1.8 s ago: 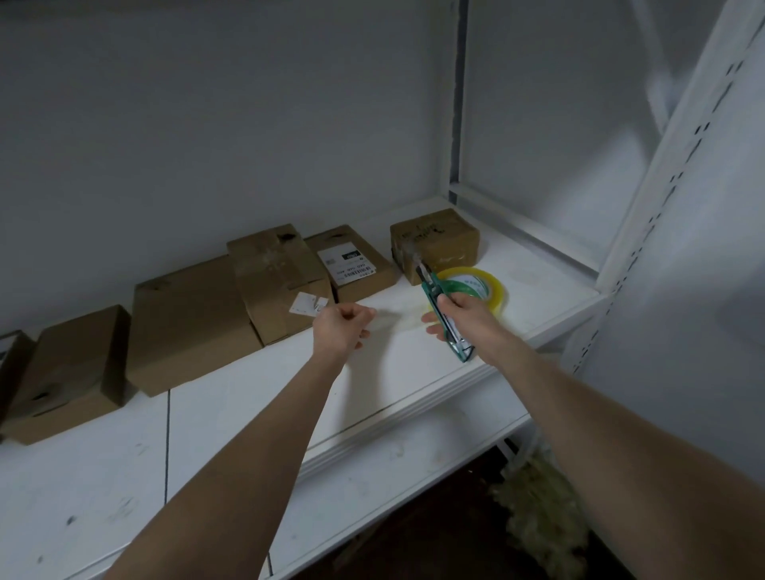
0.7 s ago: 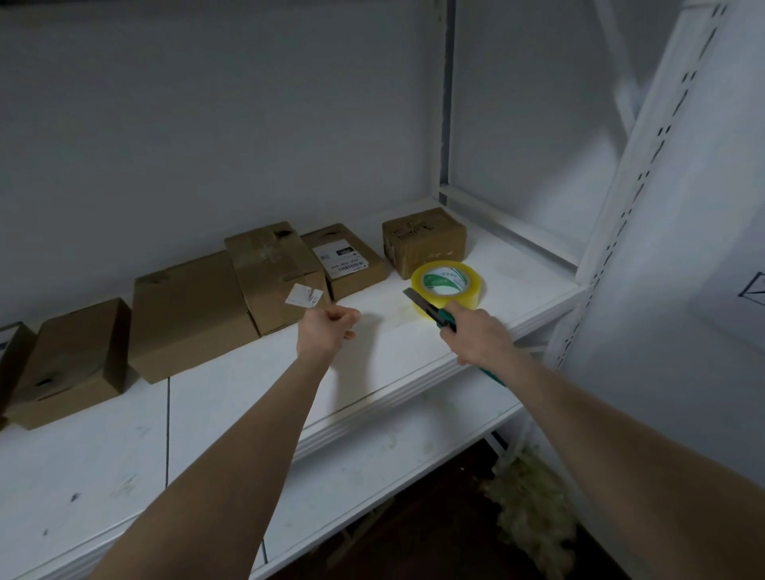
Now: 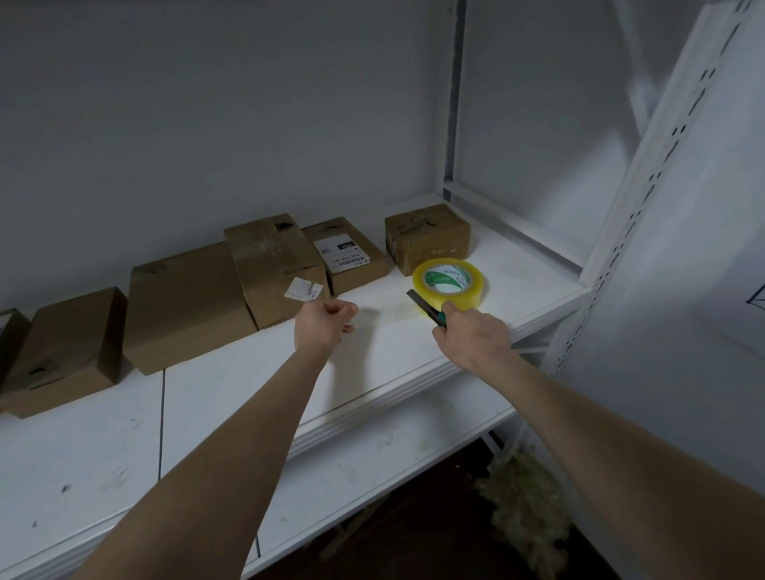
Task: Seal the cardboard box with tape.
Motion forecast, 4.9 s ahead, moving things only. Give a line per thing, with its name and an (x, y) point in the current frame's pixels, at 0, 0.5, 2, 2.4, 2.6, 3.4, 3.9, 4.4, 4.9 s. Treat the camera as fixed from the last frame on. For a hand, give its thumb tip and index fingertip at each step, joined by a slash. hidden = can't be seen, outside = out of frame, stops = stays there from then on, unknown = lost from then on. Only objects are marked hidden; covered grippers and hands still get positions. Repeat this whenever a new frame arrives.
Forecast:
green utility knife: (443, 321) (449, 352) (453, 347) (455, 348) (455, 347) (472, 313) (513, 306) (510, 289) (511, 295)
strip of clear tape: (384, 312) (384, 311) (377, 301) (321, 291) (343, 276) (416, 254) (467, 237) (478, 232) (482, 237)
left hand: (354, 304)/(356, 308) (360, 308)/(362, 311) (352, 285)/(353, 288) (323, 273)/(326, 275) (326, 272)/(324, 277) (392, 263)/(392, 265) (464, 235)/(473, 234) (471, 233)/(480, 230) (464, 247)/(471, 241)
right hand: (439, 319)/(450, 311) (433, 325)/(423, 303) (426, 328)/(409, 290) (427, 327)/(409, 292) (427, 328)/(410, 293) (472, 313)/(459, 293) (500, 297)/(476, 284) (501, 281)/(478, 271) (502, 291)/(485, 279)

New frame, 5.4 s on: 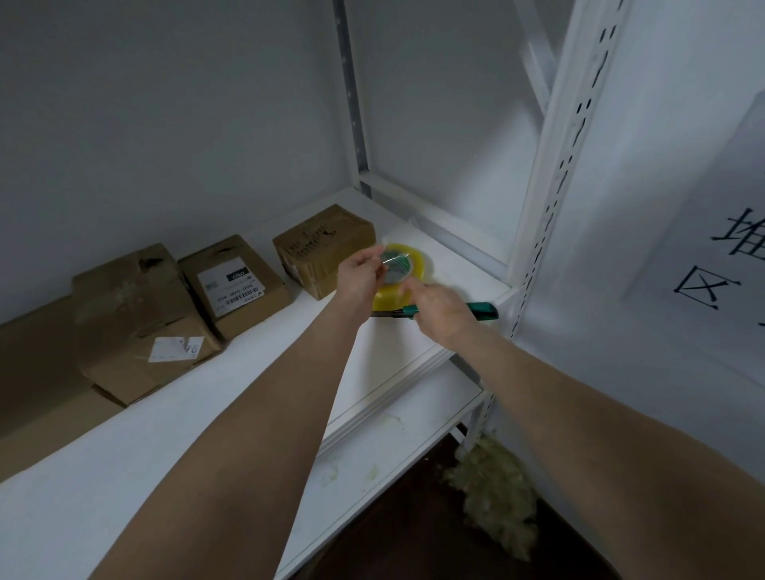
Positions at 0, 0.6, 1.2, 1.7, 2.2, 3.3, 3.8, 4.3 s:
green utility knife: (435, 312) (438, 311) (436, 302) (415, 312) stops
small cardboard box with scribbles: (322, 248) (322, 248) (322, 248) (322, 248) (322, 248) (314, 224) (315, 267) (275, 361)
strip of clear tape: (396, 251) (398, 255) (394, 260) (373, 262) (350, 240) (315, 193) (319, 232) (289, 319)
left hand: (376, 263)/(383, 254) (378, 265)/(386, 255) (374, 262)/(381, 249) (346, 253)/(353, 249) (319, 240)/(324, 241) (289, 210)/(291, 208) (284, 232)/(287, 242) (253, 318)/(254, 328)
right hand: (421, 309)/(404, 287) (421, 308)/(411, 285) (425, 297)/(420, 282) (440, 274)/(433, 273) (391, 201)/(393, 224) (341, 180)/(341, 187) (344, 216)/(354, 219) (321, 306)/(333, 318)

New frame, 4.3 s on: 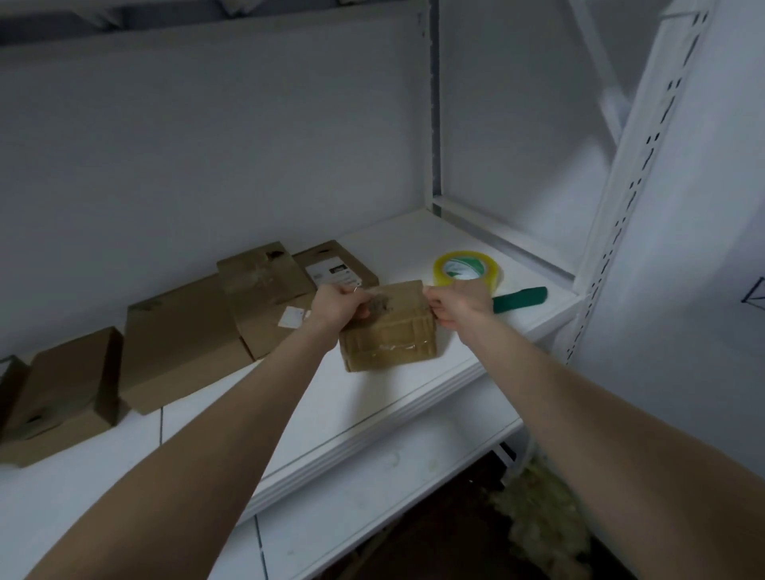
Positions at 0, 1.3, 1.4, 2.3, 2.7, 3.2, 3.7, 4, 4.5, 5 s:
small cardboard box with scribbles: (387, 325) (366, 334) (367, 333) (353, 336) stops
strip of clear tape: (394, 298) (370, 306) (370, 308) hidden hidden hidden hidden hidden hidden hidden
left hand: (368, 294)/(368, 302) (335, 304)/(324, 311) (336, 307)/(326, 314) (355, 323)/(359, 296) (372, 346)/(337, 305) (370, 344)/(342, 287) (358, 365)/(340, 335) (362, 360)/(349, 301) (371, 361)/(358, 300) (359, 343)/(344, 284)
right hand: (420, 290)/(428, 300) (391, 293)/(414, 304) (391, 295)/(414, 305) (366, 334)/(362, 297) (366, 351)/(387, 294) (364, 361)/(370, 295) (364, 365)/(373, 295) (366, 367)/(373, 297) (368, 359)/(369, 298) (364, 344)/(375, 280)

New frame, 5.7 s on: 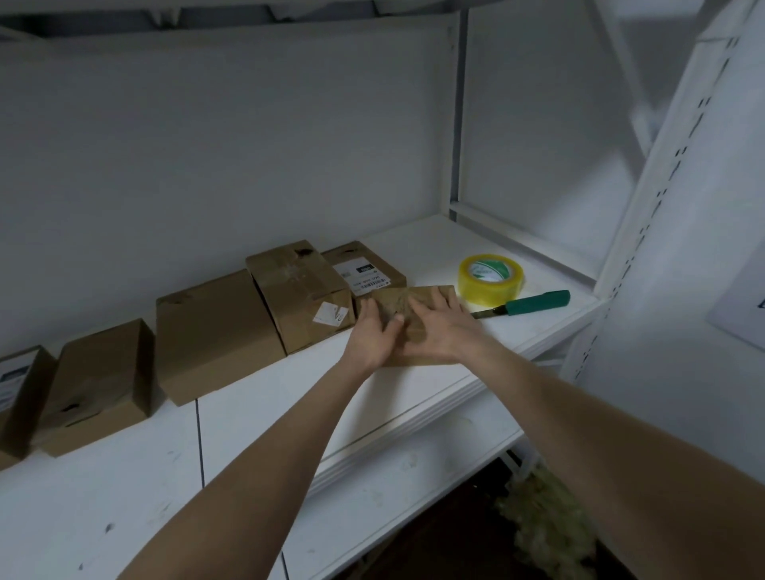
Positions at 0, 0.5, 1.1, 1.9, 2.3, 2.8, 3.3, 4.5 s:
yellow roll of packing tape: (490, 279) (490, 279) (490, 279) (492, 274) (493, 259) (499, 230) (479, 244) (476, 259)
small cardboard box with scribbles: (408, 324) (405, 326) (416, 313) (425, 306) stops
left hand: (396, 315)/(381, 305) (385, 315)/(373, 303) (385, 305)/(380, 300) (459, 263)/(467, 250) (449, 258)/(464, 243) (493, 232)/(483, 205) (462, 209)/(460, 212) (427, 217)/(422, 220)
right hand: (396, 344)/(410, 292) (406, 348)/(411, 295) (431, 297)/(447, 292) (479, 285)/(490, 281) (486, 248)/(486, 255) (489, 194)/(491, 217) (473, 189)/(458, 224) (440, 222)/(463, 238)

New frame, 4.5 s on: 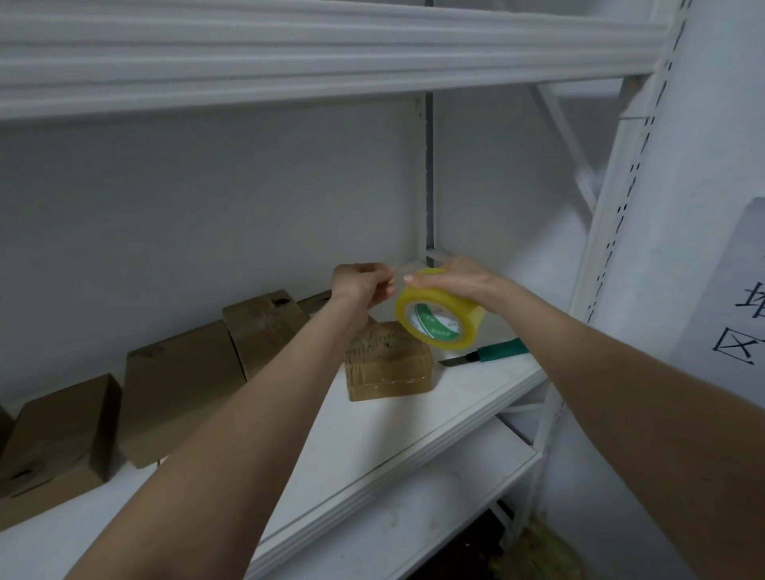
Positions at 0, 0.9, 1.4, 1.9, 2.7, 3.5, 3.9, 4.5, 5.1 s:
yellow roll of packing tape: (439, 311) (476, 328) (505, 331) (474, 334) (484, 349) (476, 348) (474, 356) (477, 355) (485, 342)
small cardboard box with scribbles: (388, 361) (388, 361) (388, 361) (388, 361) (388, 361) (388, 361) (397, 358) (402, 356) (412, 344)
left hand: (392, 271)/(388, 273) (369, 295)/(371, 291) (405, 294)/(407, 294) (353, 317)/(358, 312) (361, 316)/(366, 321) (341, 341)/(345, 344) (347, 344)/(347, 351) (385, 340)/(368, 344) (378, 329)/(373, 337)
right hand: (403, 276)/(427, 290) (442, 287)/(454, 302) (471, 304)/(484, 311) (429, 299)/(445, 309) (437, 326)/(459, 327) (419, 324)/(448, 311) (419, 335)/(448, 326) (422, 331)/(455, 328) (433, 315)/(457, 320)

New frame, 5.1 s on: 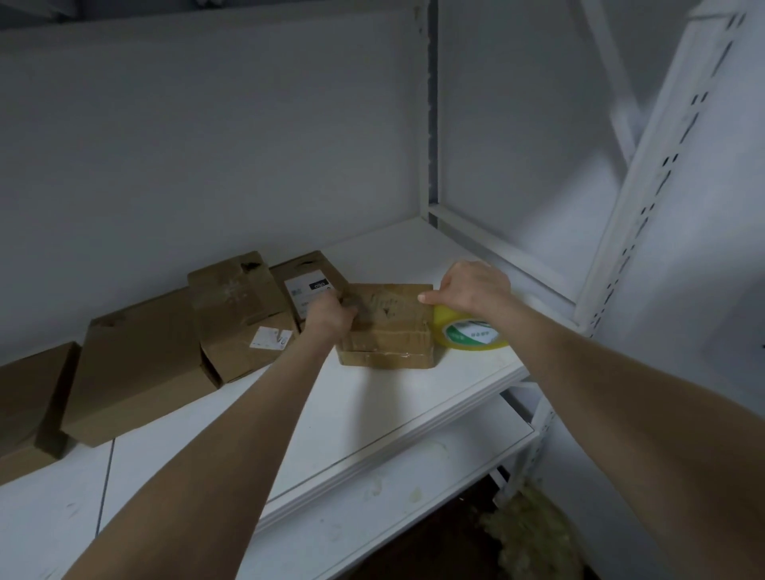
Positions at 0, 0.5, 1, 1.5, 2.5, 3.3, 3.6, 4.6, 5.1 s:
yellow roll of packing tape: (472, 326) (473, 334) (470, 338) (482, 330) (477, 335) (472, 333) (469, 331) (478, 331) (481, 359)
small cardboard box with scribbles: (386, 325) (384, 332) (372, 325) (370, 300) (365, 295) (386, 342) (385, 346) (384, 331) (385, 332)
left hand: (351, 305)/(346, 312) (341, 312)/(345, 321) (354, 290)/(356, 311) (344, 259)/(348, 281) (328, 277)/(358, 295) (386, 283)/(384, 283) (419, 304)/(391, 276) (371, 308)/(360, 281) (366, 307)/(357, 285)
right hand: (414, 291)/(445, 296) (423, 303)/(460, 311) (426, 298)/(454, 309) (445, 285)/(469, 305) (442, 289)/(464, 305) (412, 294)/(450, 294) (403, 300)/(447, 292) (430, 284)/(463, 306) (421, 320)/(463, 325)

